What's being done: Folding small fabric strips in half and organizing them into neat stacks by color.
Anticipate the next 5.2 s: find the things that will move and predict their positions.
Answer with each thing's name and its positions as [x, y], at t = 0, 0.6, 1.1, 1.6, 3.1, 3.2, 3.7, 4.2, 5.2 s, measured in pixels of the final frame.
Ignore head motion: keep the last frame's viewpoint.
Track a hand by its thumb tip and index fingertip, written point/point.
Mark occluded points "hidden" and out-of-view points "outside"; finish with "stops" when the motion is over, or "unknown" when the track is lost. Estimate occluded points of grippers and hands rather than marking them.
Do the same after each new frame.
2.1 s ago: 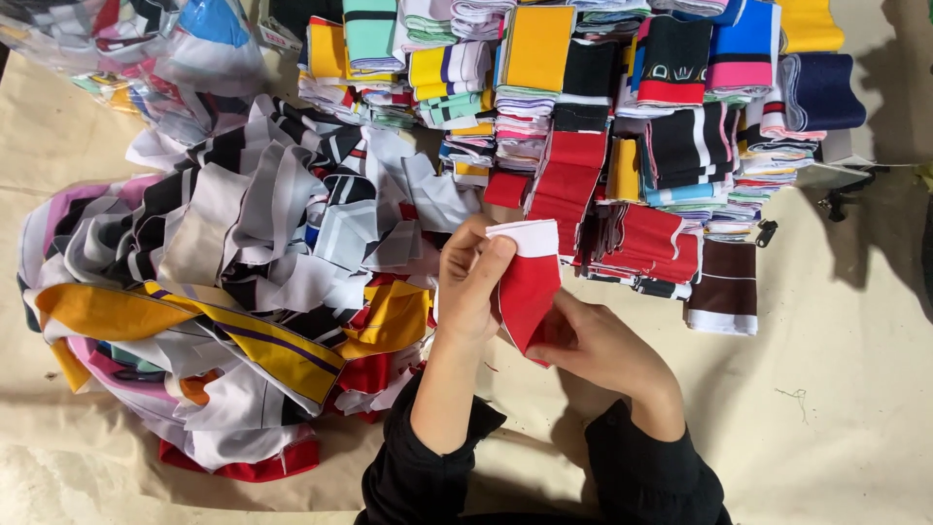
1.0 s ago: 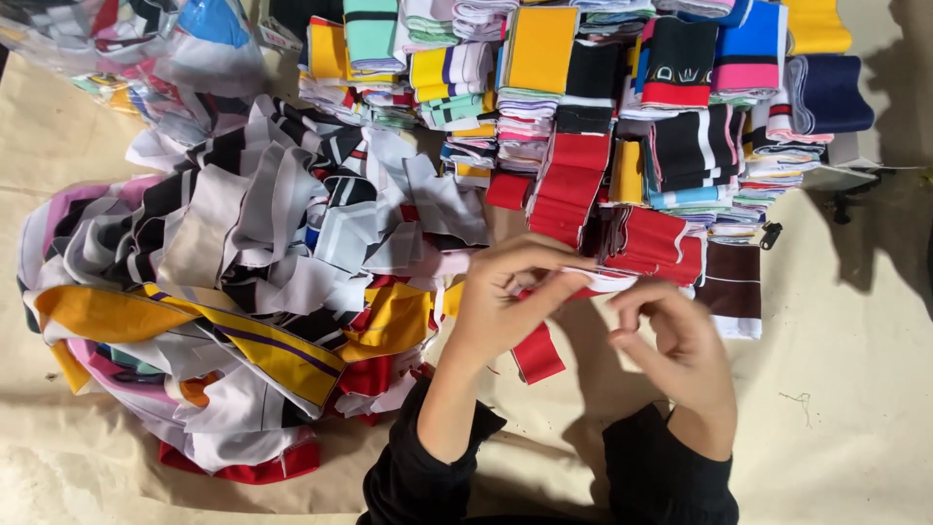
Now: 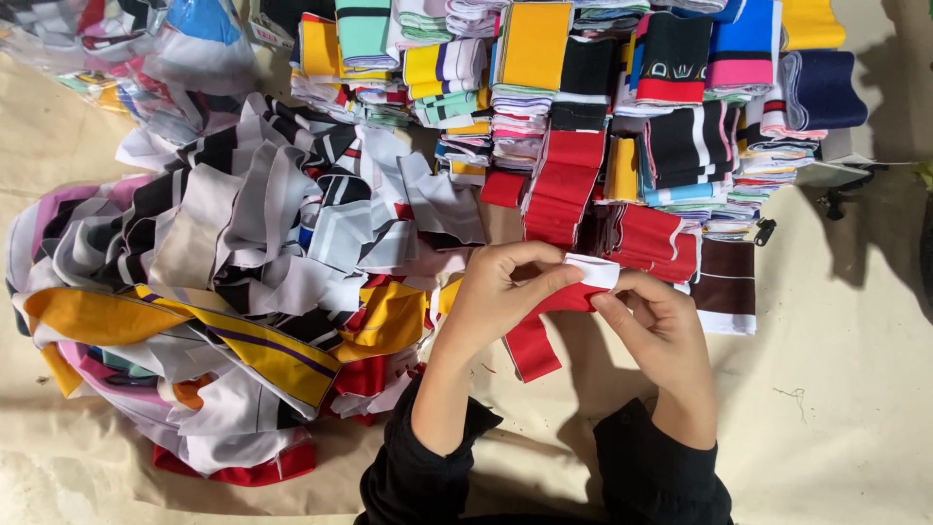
red fabric strip with white end: [577, 292] [585, 286] [589, 278] [596, 303] [596, 289] [594, 289] [593, 279] [580, 301] [583, 296]
left hand: [578, 274]/[577, 269] [583, 277]/[585, 265] [578, 282]/[578, 261] [572, 289]/[595, 281] [585, 281]/[590, 264] [584, 279]/[588, 265] [578, 278]/[578, 267] [559, 284]/[587, 260] [567, 284]/[591, 269]
right hand: [597, 300]/[596, 299] [599, 296]/[598, 286] [594, 305]/[603, 283] [618, 298]/[613, 299] [633, 310]/[627, 261] [595, 312]/[611, 275] [607, 293]/[616, 283] [613, 290]/[606, 294] [617, 290]/[612, 281]

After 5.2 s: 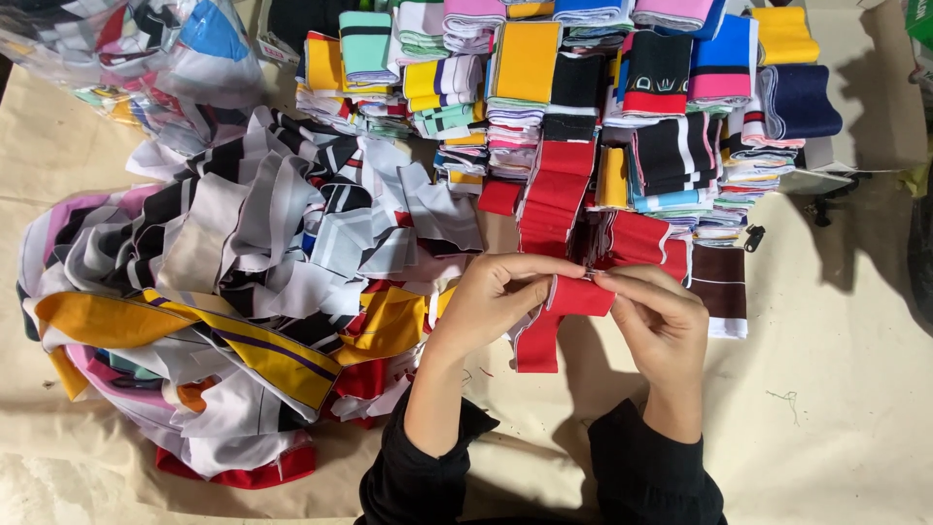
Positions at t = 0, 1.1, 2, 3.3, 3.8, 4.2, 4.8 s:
red fabric strip with white end: [574, 299] [577, 293] [592, 285] [597, 304] [591, 288] [594, 269] [595, 275]
left hand: [558, 286]/[581, 271] [568, 287]/[572, 263] [569, 299]/[575, 273] [582, 312]/[585, 281] [578, 292]/[585, 266] [579, 272]/[587, 246] [580, 283]/[587, 256]
right hand: [608, 294]/[603, 284] [601, 304]/[600, 264] [602, 294]/[607, 288] [617, 292]/[615, 293] [598, 303]/[605, 284] [618, 279]/[640, 244] [619, 279]/[628, 251]

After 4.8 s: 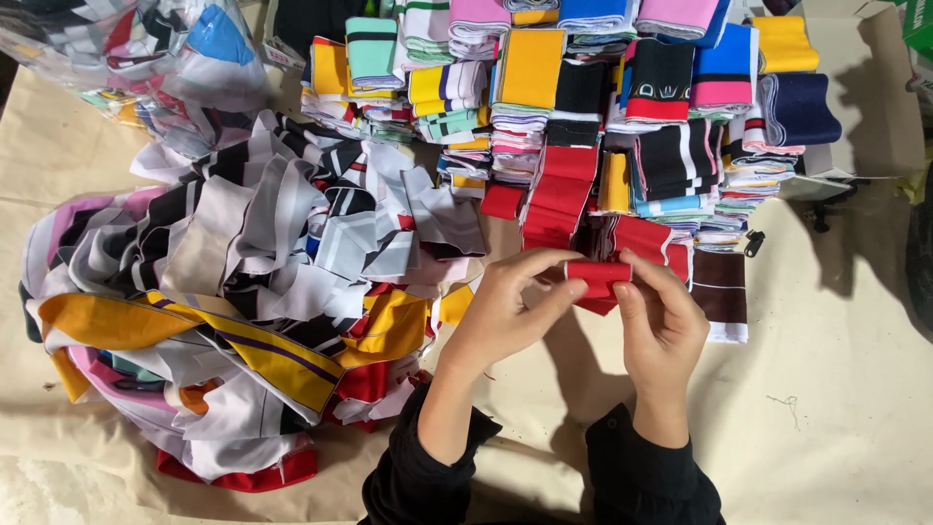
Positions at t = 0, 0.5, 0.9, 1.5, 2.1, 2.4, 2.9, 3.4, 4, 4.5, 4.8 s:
red fabric strip with white end: [598, 279] [598, 278] [601, 305] [596, 286] [600, 280] [603, 278] [601, 298] [587, 292] [592, 284] stops
left hand: [583, 286]/[590, 260] [582, 285]/[588, 268] [575, 304]/[591, 281] [583, 294]/[590, 262] [590, 290]/[594, 259] [588, 291]/[588, 268] [583, 294]/[593, 264] [576, 286]/[581, 252] [582, 299]/[585, 251] [571, 277]/[582, 244] [569, 276]/[569, 239]
right hand: [621, 283]/[630, 255] [605, 292]/[610, 275] [618, 297]/[614, 289] [620, 292]/[638, 258] [622, 284]/[643, 262] [621, 290]/[645, 253] [609, 295]/[621, 285] [610, 295]/[598, 287] [610, 296]/[625, 269] [612, 288]/[635, 261] [621, 285]/[608, 274]

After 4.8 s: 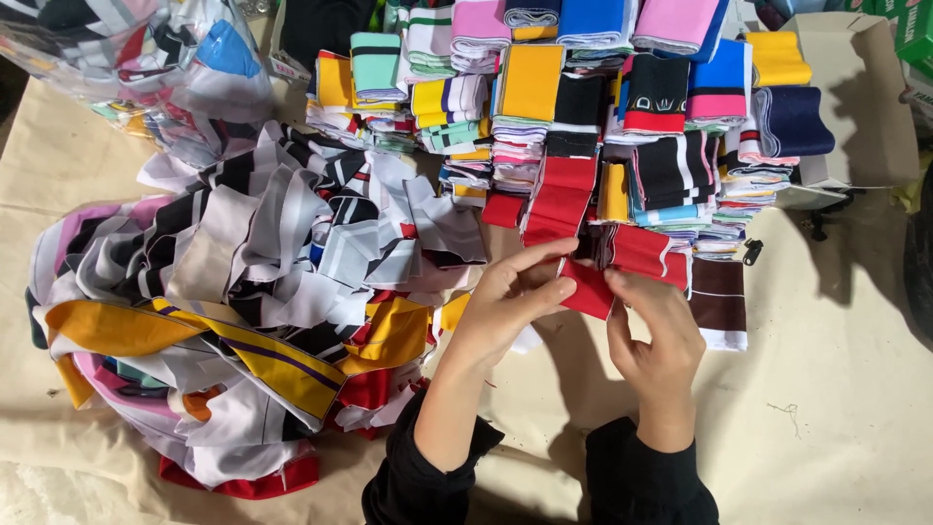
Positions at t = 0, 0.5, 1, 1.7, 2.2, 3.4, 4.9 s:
red fabric strip with white end: [586, 289] [593, 295] [736, 274] [677, 272] [676, 272] [677, 265] [677, 260]
left hand: [570, 283]/[570, 246] [578, 297]/[571, 230] [590, 298]/[595, 248] [581, 289]/[587, 246] [577, 291]/[588, 253] [606, 329]/[604, 293] [600, 335]/[598, 301]
right hand: [622, 292]/[608, 281] [611, 312]/[615, 267] [755, 281]/[749, 270] [690, 264]/[704, 255] [690, 269]/[699, 268] [681, 284]/[695, 250] [688, 319]/[665, 314]

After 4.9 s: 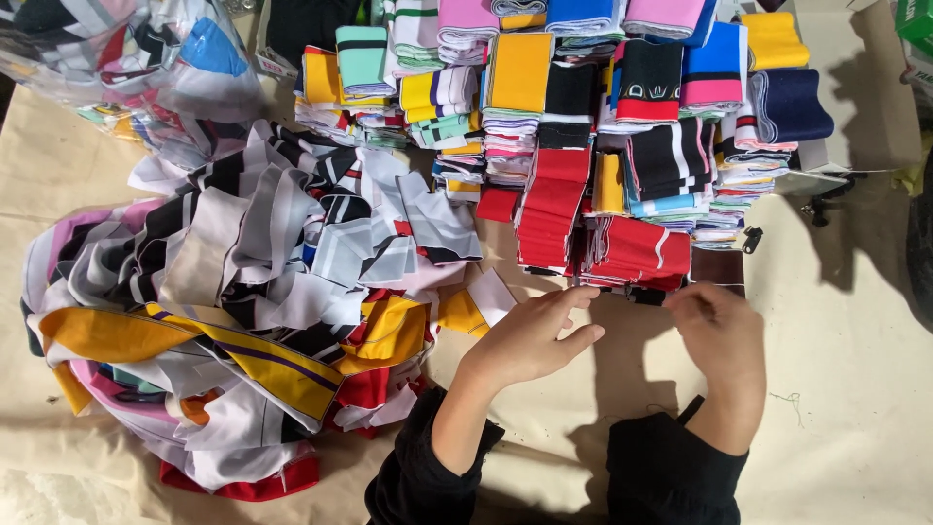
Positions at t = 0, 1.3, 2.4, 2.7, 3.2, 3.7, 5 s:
red fabric strip with white end: hidden hidden hidden hidden [455, 268] [606, 333] [638, 377]
left hand: [600, 330]/[597, 295] [590, 339]/[592, 319] [573, 295]/[597, 287] [553, 280]/[574, 277] [547, 274]/[565, 267] [554, 322]/[560, 326] [603, 405]/[595, 403]
right hand: [689, 310]/[666, 307] [661, 316]/[636, 304] [530, 328]/[541, 328] [520, 323]/[524, 317] [498, 317]/[492, 303] [672, 336]/[655, 342] [734, 338]/[711, 366]

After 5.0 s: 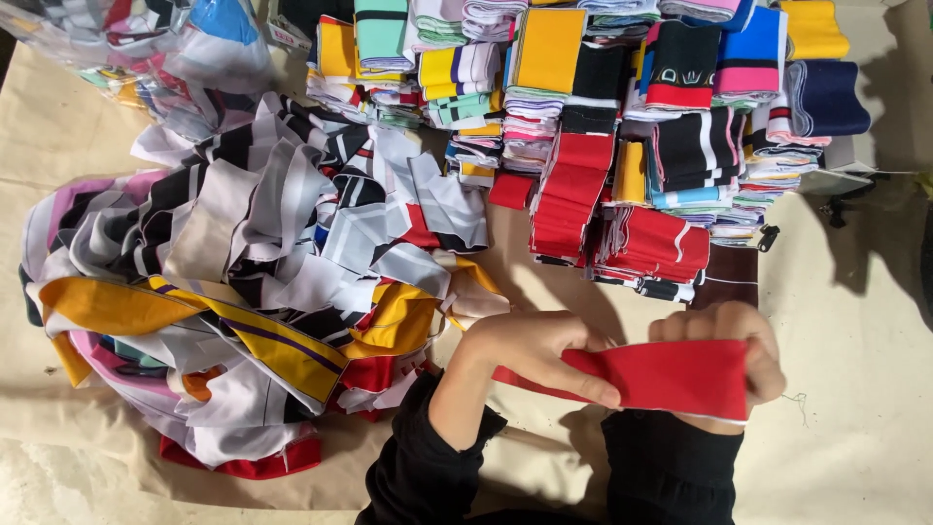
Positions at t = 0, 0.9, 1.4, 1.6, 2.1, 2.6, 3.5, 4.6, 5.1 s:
red fabric strip with white end: [649, 375] [568, 365] [588, 324] [575, 334] [582, 347] [579, 333] [588, 314] [598, 325] [600, 314]
left hand: [613, 402]/[602, 399] [560, 381]/[587, 350] [552, 310]/[560, 251] [564, 321]/[572, 270] [573, 340]/[575, 319] [572, 304]/[576, 288] [580, 297]/[580, 269] [587, 289]/[610, 276] [598, 301]/[604, 269]
right hand: [752, 340]/[725, 367] [587, 356]/[559, 312] [623, 353]/[641, 351] [603, 356]/[584, 322] [586, 329]/[592, 327] [582, 334]/[591, 336] [600, 300]/[597, 292] [636, 318]/[625, 323] [635, 292]/[640, 287]

